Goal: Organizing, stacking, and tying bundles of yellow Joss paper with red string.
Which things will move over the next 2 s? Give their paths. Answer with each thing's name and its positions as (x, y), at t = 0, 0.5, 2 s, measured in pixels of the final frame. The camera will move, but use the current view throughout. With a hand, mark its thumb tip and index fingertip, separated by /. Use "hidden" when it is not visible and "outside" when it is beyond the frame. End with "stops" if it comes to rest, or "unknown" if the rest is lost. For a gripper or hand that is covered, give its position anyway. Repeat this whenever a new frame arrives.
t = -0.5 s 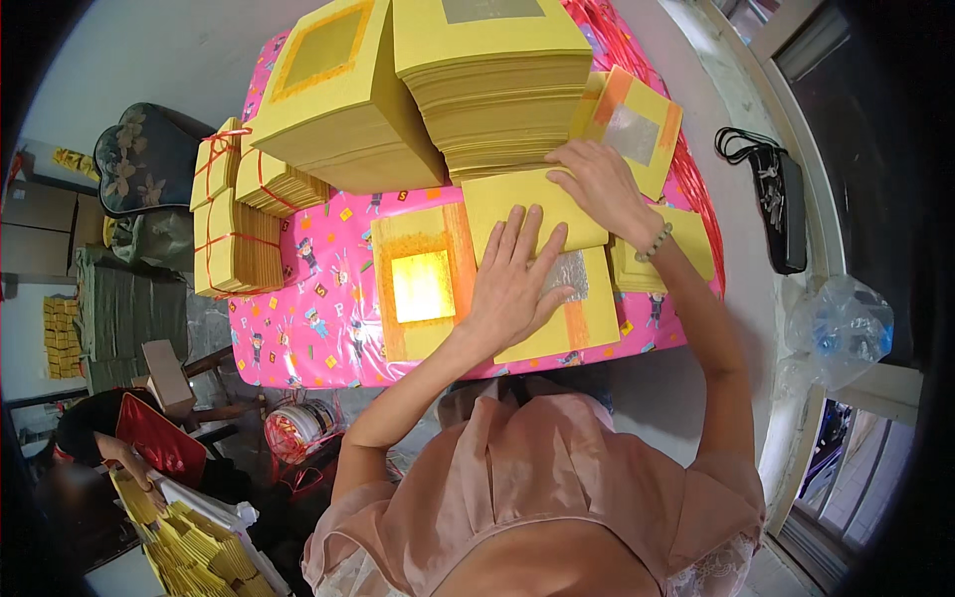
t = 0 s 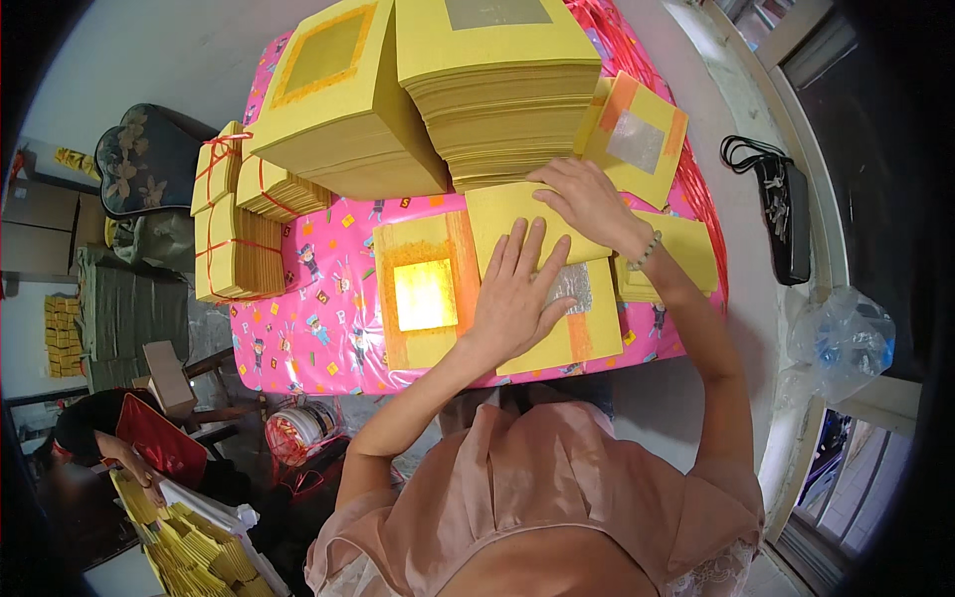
left hand: (571, 300)/(565, 238) (569, 301)/(564, 242) (548, 307)/(544, 246)
right hand: (541, 196)/(535, 177) (576, 247)/(586, 244) (566, 264)/(582, 250)

